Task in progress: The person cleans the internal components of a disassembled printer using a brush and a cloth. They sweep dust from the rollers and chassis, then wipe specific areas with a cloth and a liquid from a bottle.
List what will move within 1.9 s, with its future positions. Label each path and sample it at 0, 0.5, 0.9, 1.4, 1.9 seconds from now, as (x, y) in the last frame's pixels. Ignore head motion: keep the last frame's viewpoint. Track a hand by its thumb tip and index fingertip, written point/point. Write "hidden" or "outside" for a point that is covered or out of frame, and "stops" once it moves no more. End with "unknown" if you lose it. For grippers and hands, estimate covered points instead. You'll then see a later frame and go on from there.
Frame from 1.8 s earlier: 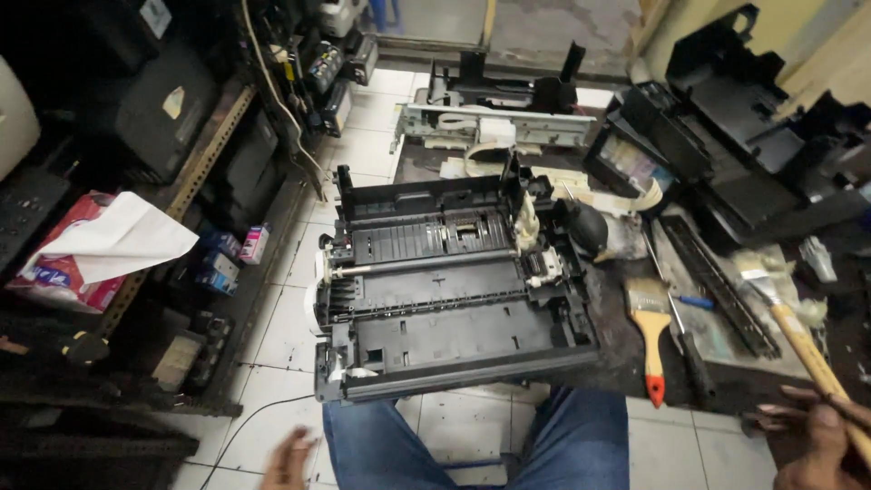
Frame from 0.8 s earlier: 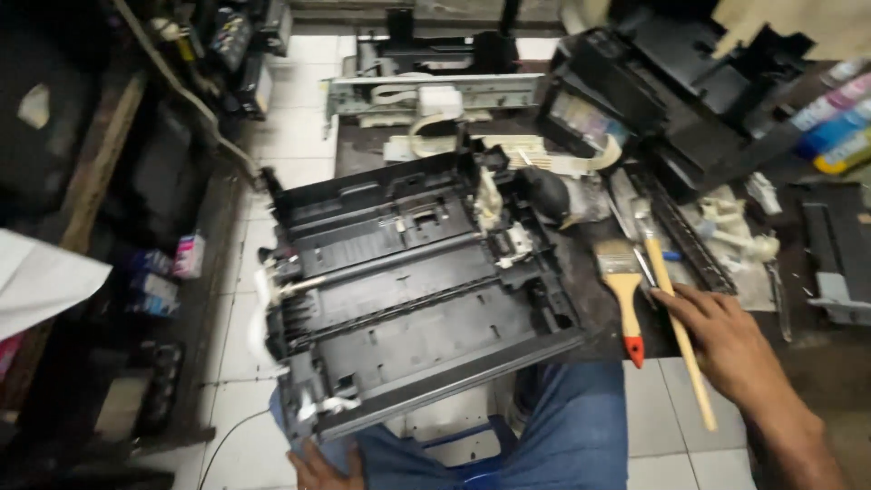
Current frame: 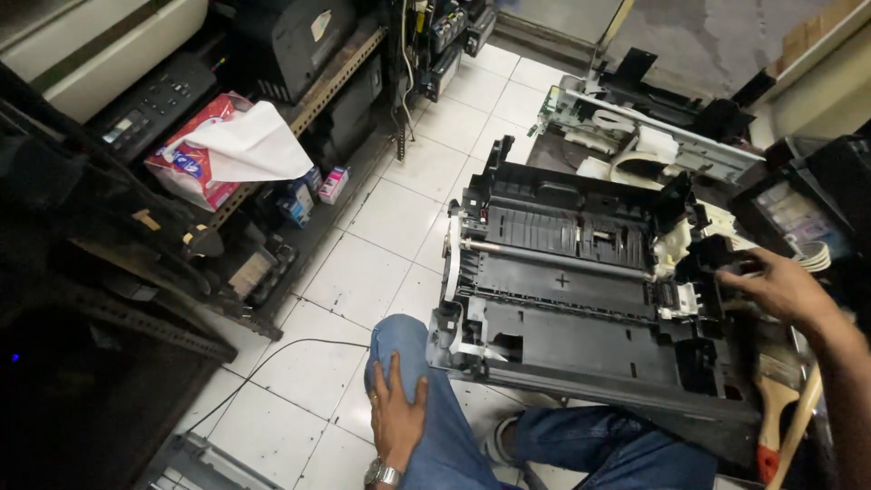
black rubber air blower bulb: (742, 272) (804, 228) (526, 219) hidden hidden
right hand: (718, 276)/(733, 265) (647, 234)/(667, 203) (535, 244)/(556, 247) (528, 202)/(545, 227) (479, 153)/(502, 155)

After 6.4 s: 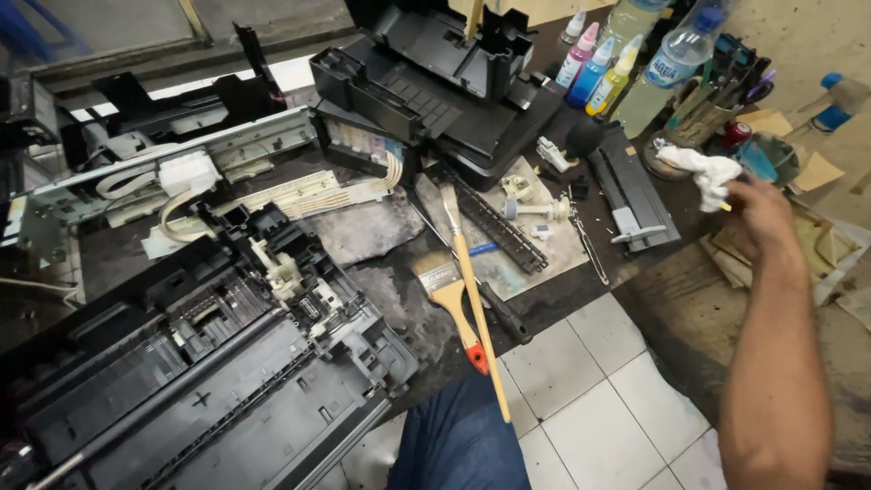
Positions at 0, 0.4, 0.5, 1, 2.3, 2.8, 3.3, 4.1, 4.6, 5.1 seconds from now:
crumpled white cloth: (702, 171) (545, 334) (455, 413) (271, 461) (120, 408) (100, 323) (166, 309) (182, 308) (181, 299) (173, 296)
clear plastic spray bottle: (663, 79) hidden hidden hidden hidden hidden hidden (363, 310) (351, 312) (360, 308)
right hand: (725, 183)/(721, 175) (563, 328)/(550, 312) (480, 397)/(473, 371) (301, 414)/(296, 380) unknown

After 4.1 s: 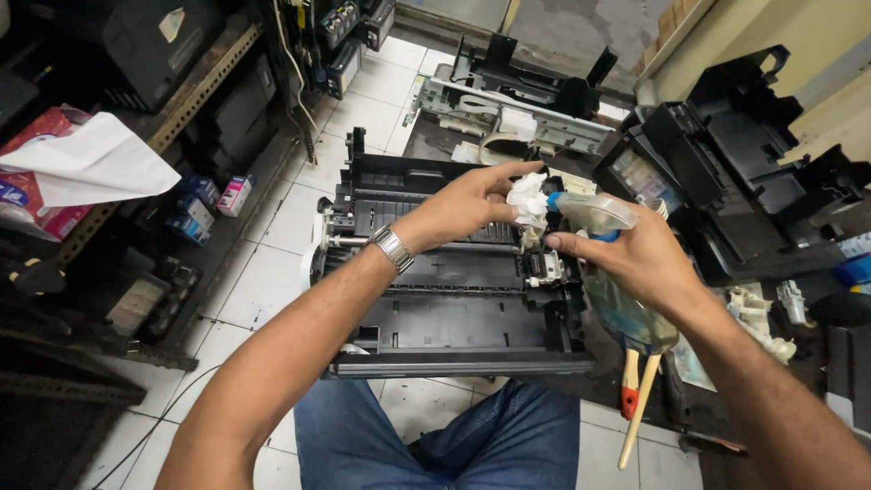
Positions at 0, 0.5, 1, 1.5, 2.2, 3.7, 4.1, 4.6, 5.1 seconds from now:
clear plastic spray bottle: (623, 289) (615, 283) (619, 287) (620, 284) (627, 285) (623, 280) (628, 277) (622, 278) (615, 273)
left hand: (516, 211)/(542, 163) (533, 209)/(535, 162) (542, 207)/(542, 157) (540, 207)/(538, 164) (535, 203)/(538, 174) (523, 197)/(537, 168) stops
right hand: (536, 243)/(559, 223) (532, 234)/(561, 217) (545, 230)/(567, 224) (548, 232)/(567, 225) (543, 228)/(569, 234) (527, 222)/(560, 225) (535, 220)/(569, 231) (533, 236)/(567, 232) (523, 231)/(562, 223)

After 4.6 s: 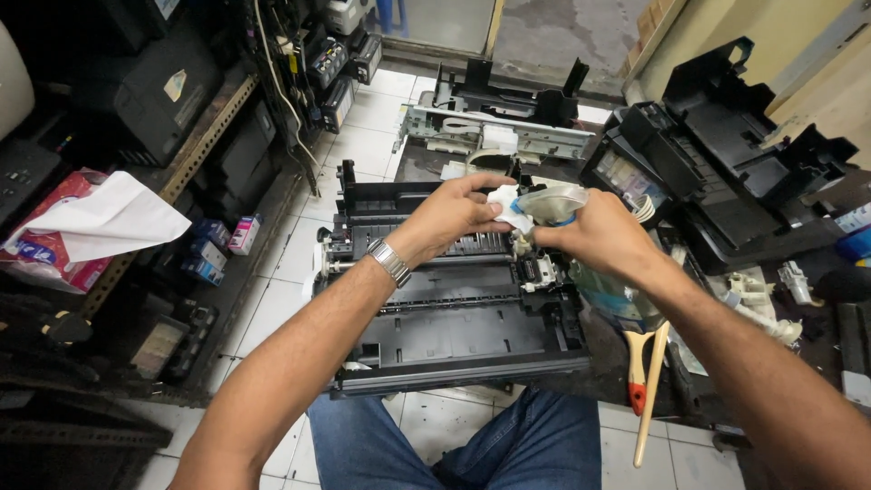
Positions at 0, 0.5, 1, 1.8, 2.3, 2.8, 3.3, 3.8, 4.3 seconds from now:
crumpled white cloth: (506, 207) (507, 208) (508, 206) (501, 219) (449, 196) (460, 209) (463, 225) (460, 229) (471, 222)
clear plastic spray bottle: (607, 276) (600, 272) (600, 280) outside hidden hidden hidden hidden hidden
left hand: (501, 208)/(511, 180) (504, 210)/(513, 182) (503, 210)/(514, 182) (497, 217)/(497, 191) (451, 212)/(454, 190) (456, 216)/(456, 212) (446, 225)/(461, 230) (451, 229)/(454, 235) (462, 223)/(466, 226)
right hand: (515, 245)/(550, 238) (505, 242)/(544, 230) (511, 242)/(538, 226) outside unknown

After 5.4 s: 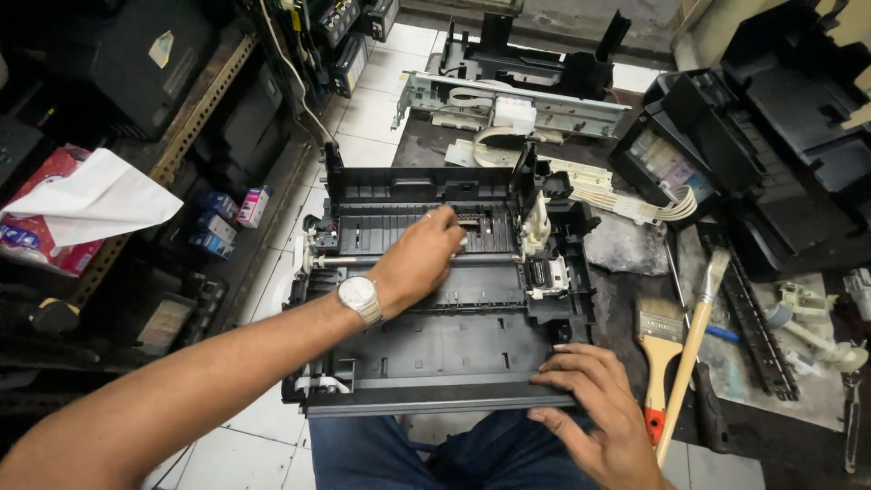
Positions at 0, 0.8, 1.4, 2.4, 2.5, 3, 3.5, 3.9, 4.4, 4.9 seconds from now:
crumpled white cloth: (461, 241) (478, 228) (473, 254) (464, 202) (465, 215) (460, 241) (487, 204) hidden hidden hidden
left hand: (434, 247)/(452, 256) (459, 235)/(467, 234) (461, 248)/(470, 250) (473, 205)/(461, 202) (470, 216)/(456, 220) (441, 241)/(459, 242) (461, 204)/(480, 214) (486, 196)/(497, 208) (477, 192)/(497, 208) (475, 216)/(497, 220)

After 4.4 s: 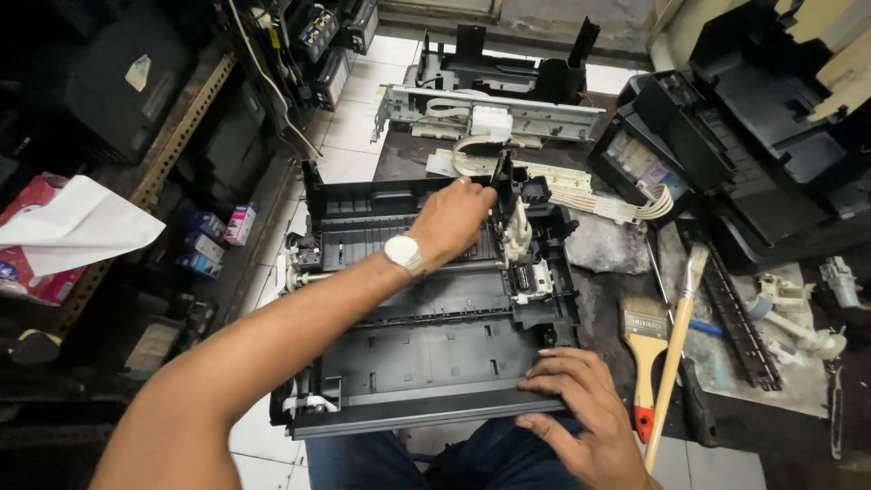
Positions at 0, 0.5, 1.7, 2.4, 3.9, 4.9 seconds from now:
left hand: (457, 202)/(477, 217) (456, 225)/(478, 228) (476, 212)/(485, 216) (467, 257)/(486, 258) (471, 250)/(483, 259) (472, 239)/(483, 248)

